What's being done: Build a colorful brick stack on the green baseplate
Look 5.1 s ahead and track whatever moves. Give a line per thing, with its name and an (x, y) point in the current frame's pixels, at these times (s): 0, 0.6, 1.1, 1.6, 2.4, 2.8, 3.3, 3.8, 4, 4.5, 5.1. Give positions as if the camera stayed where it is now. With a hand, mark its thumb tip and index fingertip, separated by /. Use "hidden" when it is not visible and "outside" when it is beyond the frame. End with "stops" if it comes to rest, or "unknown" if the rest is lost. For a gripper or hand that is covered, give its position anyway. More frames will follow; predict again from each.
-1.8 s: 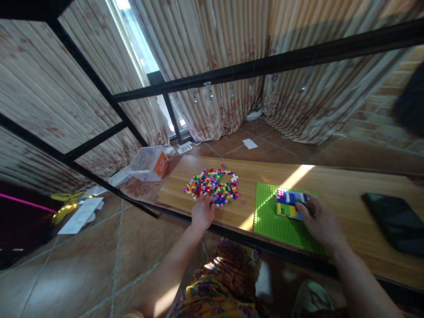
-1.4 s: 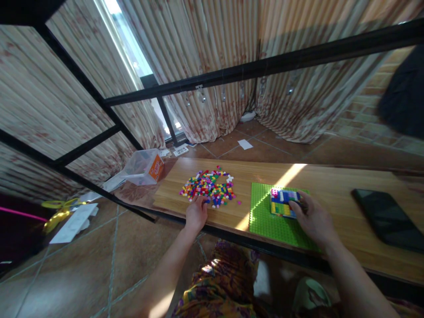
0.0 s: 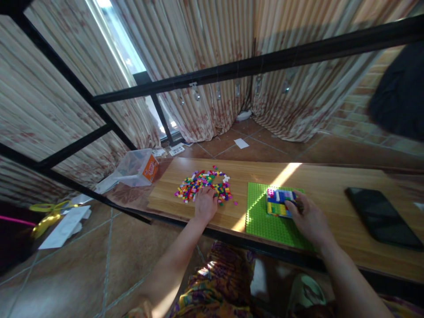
small pale brick: hidden hidden hidden hidden hidden hidden hidden hidden (210, 184) (262, 195) (268, 193)
left hand: (216, 198)/(216, 196) (219, 195)/(220, 191) (212, 194)/(215, 190) (213, 193)/(215, 188) (212, 192)/(215, 190) (213, 192)/(217, 189) (212, 190)/(216, 189) (214, 186)/(217, 187) (213, 186)/(215, 182) (262, 196)/(266, 196) (268, 197)/(268, 195)

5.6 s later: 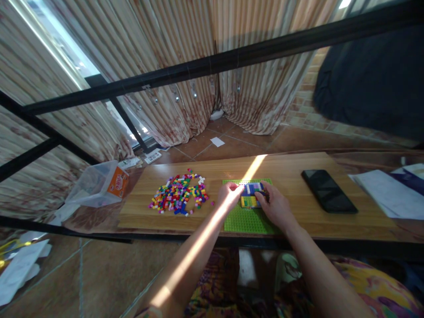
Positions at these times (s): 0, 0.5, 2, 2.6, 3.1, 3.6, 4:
blue brick: hidden hidden (180, 210) (242, 192) stops
left hand: (243, 187)/(239, 189) (244, 187)/(240, 190) (181, 210)/(183, 208) (243, 196)/(244, 193) (243, 193)/(242, 194) stops
right hand: (257, 193)/(259, 183) (257, 193)/(259, 183) (257, 193)/(259, 184) (257, 192)/(259, 183) (256, 191)/(259, 183) (248, 190)/(260, 182) (248, 190)/(260, 182)

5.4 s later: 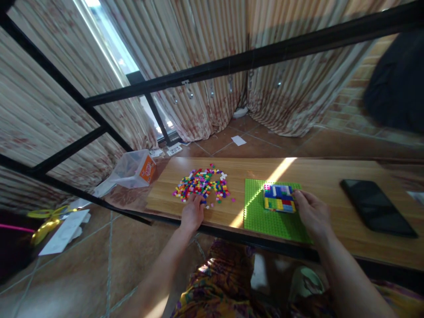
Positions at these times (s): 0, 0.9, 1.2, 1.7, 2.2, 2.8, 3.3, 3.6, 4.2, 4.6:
long blue brick: (203, 203) (278, 207) (289, 196) (282, 194) stops
left hand: (202, 205)/(205, 201) (271, 207)/(271, 211) (253, 211)/(253, 213) (253, 212)/(253, 214) (253, 213)/(254, 214) (253, 213)/(254, 215) (252, 212)/(253, 213) (249, 215)/(251, 216) (204, 214)/(208, 215) (206, 214)/(212, 212)

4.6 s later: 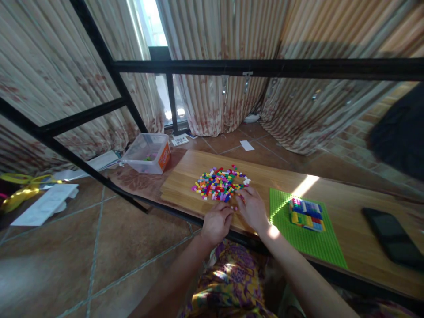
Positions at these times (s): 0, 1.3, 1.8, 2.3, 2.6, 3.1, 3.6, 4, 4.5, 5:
small colored brick: (237, 193) (326, 210) (322, 208) (320, 207) (318, 207) (319, 208) hidden hidden hidden hidden
small pink brick: (259, 204) (259, 204) (259, 204) (259, 204) (259, 204) (259, 204) (259, 204) (256, 205) (311, 217) (318, 212)
left hand: (232, 216)/(237, 214) (246, 201)/(243, 202) stops
right hand: (238, 197)/(234, 195) (328, 213)/(323, 207) (324, 210)/(321, 203) (320, 209)/(319, 205) (319, 210)/(319, 207) (317, 209)/(318, 209) (303, 206)/(300, 205) (258, 207)/(254, 207) (312, 217)/(308, 217) (323, 212)/(317, 211)

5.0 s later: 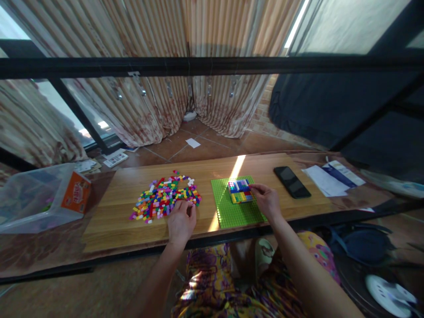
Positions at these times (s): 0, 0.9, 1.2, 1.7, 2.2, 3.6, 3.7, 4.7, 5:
left hand: (192, 207)/(193, 208) (192, 207)/(193, 208) (192, 207)/(193, 208) (193, 207)/(193, 208) (192, 207)/(193, 208) (193, 208)/(193, 209) (193, 209)/(193, 209) (151, 195)/(150, 193) (155, 187)/(156, 185)
right hand: (250, 187)/(248, 187) (249, 186)/(249, 186) (248, 187)/(249, 186) (247, 187)/(250, 188) (250, 184)/(251, 188) (229, 193)/(229, 182) (231, 193)/(231, 183) (260, 198)/(261, 188) (260, 201)/(261, 195)

